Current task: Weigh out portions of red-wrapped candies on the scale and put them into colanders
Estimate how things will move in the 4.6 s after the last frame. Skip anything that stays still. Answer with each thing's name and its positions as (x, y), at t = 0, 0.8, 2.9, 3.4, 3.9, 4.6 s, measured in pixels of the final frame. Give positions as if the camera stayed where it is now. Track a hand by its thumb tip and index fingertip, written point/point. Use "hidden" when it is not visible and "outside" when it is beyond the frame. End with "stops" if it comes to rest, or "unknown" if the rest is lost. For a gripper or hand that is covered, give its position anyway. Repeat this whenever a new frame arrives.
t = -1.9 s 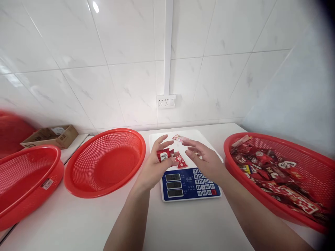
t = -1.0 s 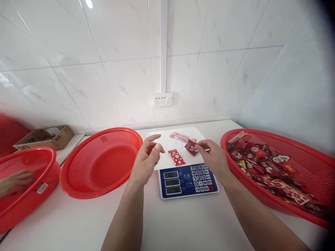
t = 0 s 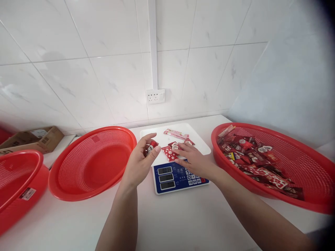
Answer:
red candy packet with white floral pattern: (169, 153) (163, 143) stops
small red patterned candy packet: hidden hidden hidden hidden (250, 140) (201, 165)
dark red candy with rectangular white label: hidden hidden (169, 154) (170, 155) (172, 152) (162, 140)
left hand: (159, 145)/(156, 135) (154, 143)/(153, 134) (170, 158)/(167, 151) (172, 157)/(169, 153) (174, 152)/(172, 143) (154, 147)/(162, 143)
right hand: (175, 159)/(172, 150) (171, 142)/(169, 136) unknown

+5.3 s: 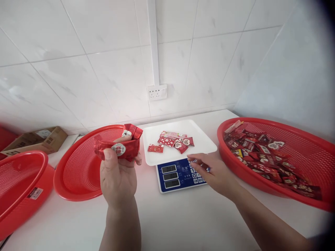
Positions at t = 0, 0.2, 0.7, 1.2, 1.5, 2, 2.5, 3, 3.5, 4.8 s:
red candy packet with white floral pattern: (166, 141) (166, 141) (166, 141) (166, 141) (166, 141) (166, 141) (167, 140) (159, 142) stops
dark red candy packet with white heart: (180, 146) (180, 146) (180, 146) (180, 146) (180, 146) (180, 146) (180, 146) (180, 146) (180, 146) (175, 152)
dark red candy packet with white heart: (187, 142) (187, 142) (187, 142) (187, 142) (187, 142) (187, 142) (187, 142) (187, 142) (187, 142) (186, 149)
small red patterned candy packet: (155, 149) (155, 149) (155, 149) (155, 149) (155, 149) (159, 149) (169, 151) (168, 151) (164, 149) (160, 151)
bright red candy with round white label: (118, 149) (127, 148) (186, 207) (177, 202) (177, 197) (172, 205) (172, 205) (171, 205) (170, 204) (172, 202)
dark red candy with rectangular white label: (130, 132) (142, 133) (200, 196) (191, 202) (191, 198) (187, 205) (186, 204) (186, 205) (185, 204) (186, 202)
left hand: (105, 148)/(128, 142) (119, 149)/(139, 140) (199, 212)/(199, 195) (183, 200)/(186, 195) (172, 191)/(170, 179) (167, 155)/(163, 147) (179, 152)/(175, 143) (173, 158)/(169, 146) (168, 154)/(164, 146) (188, 145)/(184, 138)
right hand: (192, 163)/(186, 159) (189, 191)/(185, 192) (205, 225)/(171, 179) (183, 214)/(164, 207) (181, 203)/(168, 197) (178, 214)/(167, 211) (178, 214)/(168, 213) (178, 215)/(170, 216) (177, 213)/(168, 213) (178, 212)/(169, 209)

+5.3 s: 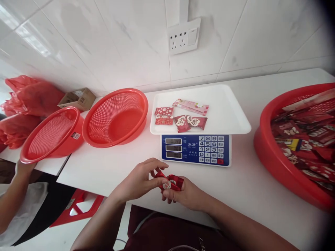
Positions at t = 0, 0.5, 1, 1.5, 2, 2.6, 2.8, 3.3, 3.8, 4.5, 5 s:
bright red candy with round white label: (163, 181) (160, 144) (171, 124) stops
dark red candy with rectangular white label: (176, 183) (175, 178) (174, 178) (169, 179) (164, 178) (164, 180) (164, 179) (175, 115) (178, 113) stops
left hand: (166, 180)/(169, 170) (154, 145)/(153, 144) (161, 142)/(163, 140) (167, 178)/(164, 182) (167, 180)/(162, 182) (164, 177)/(160, 183) (164, 177)/(161, 184) (174, 121)/(175, 112) (171, 189)/(174, 177) (171, 182)/(173, 173) (157, 144)/(161, 137)
right hand: (161, 193)/(164, 193) (163, 183)/(169, 188) (164, 185)/(164, 185) (163, 188)/(162, 187) (162, 188)/(165, 193) (164, 190)/(172, 199) (164, 188)/(173, 198) (167, 172)/(170, 180) (170, 192)/(163, 195) (169, 186)/(161, 190) (166, 188)/(160, 187)

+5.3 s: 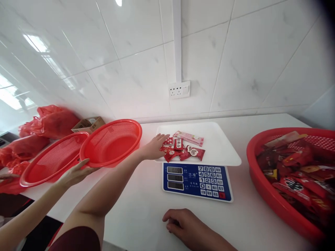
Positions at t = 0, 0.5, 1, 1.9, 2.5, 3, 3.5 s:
red candy packet with white floral pattern: (168, 141) (170, 141) (138, 126) hidden hidden hidden hidden
dark red candy packet with white heart: (195, 153) (195, 153) (195, 153) (195, 153) (195, 153) (197, 151) (194, 140)
small red patterned candy packet: (165, 148) (167, 145) (135, 129) hidden hidden hidden hidden
bright red candy with round white label: (172, 154) (172, 154) (172, 154) (169, 147) hidden hidden hidden
dark red candy with rectangular white label: (178, 144) (178, 144) (178, 144) (174, 139) (146, 140) (126, 141) (126, 141)
left hand: (163, 152)/(169, 136) (169, 148)/(172, 138) (137, 131)/(137, 124) (168, 144)/(177, 142) (142, 137)/(143, 134) (201, 159)/(200, 148) (201, 145)/(193, 138)

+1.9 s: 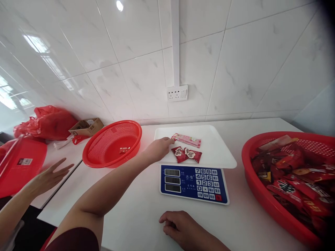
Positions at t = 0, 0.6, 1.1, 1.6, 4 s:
dark red candy packet with white heart: (193, 155) (193, 155) (194, 154) (192, 142) hidden
dark red candy with rectangular white label: (172, 142) (145, 143) (125, 143) (125, 143) hidden
left hand: (166, 147)/(175, 144) (140, 139)/(141, 136) (198, 162)/(198, 151) (198, 147)/(191, 140) unknown
right hand: (167, 228)/(159, 227) (166, 227)/(158, 227) (166, 228)/(159, 225) (166, 228)/(159, 225) outside

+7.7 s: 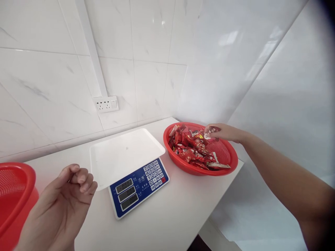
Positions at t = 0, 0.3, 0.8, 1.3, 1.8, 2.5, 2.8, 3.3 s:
square bright red packet: hidden hidden (165, 137) (112, 167) stops
dark red candy packet with white heart: hidden hidden (185, 139) (149, 152) (118, 167) (106, 168) stops
dark red candy with white print: hidden hidden (190, 125) (160, 149) (148, 160) (138, 151) (134, 154) (131, 156)
left hand: (74, 171)/(71, 170) (75, 172)/(73, 172) (74, 170)/(75, 172) (73, 169)/(80, 170) (116, 170)/(117, 161) (111, 175)/(112, 161) stops
right hand: (206, 136)/(205, 134) (191, 144)/(196, 143) (178, 129)/(181, 132) (149, 147)/(148, 148) (136, 160)/(134, 155) (132, 153)/(134, 138) (134, 151)/(136, 137) (130, 157)/(129, 138)

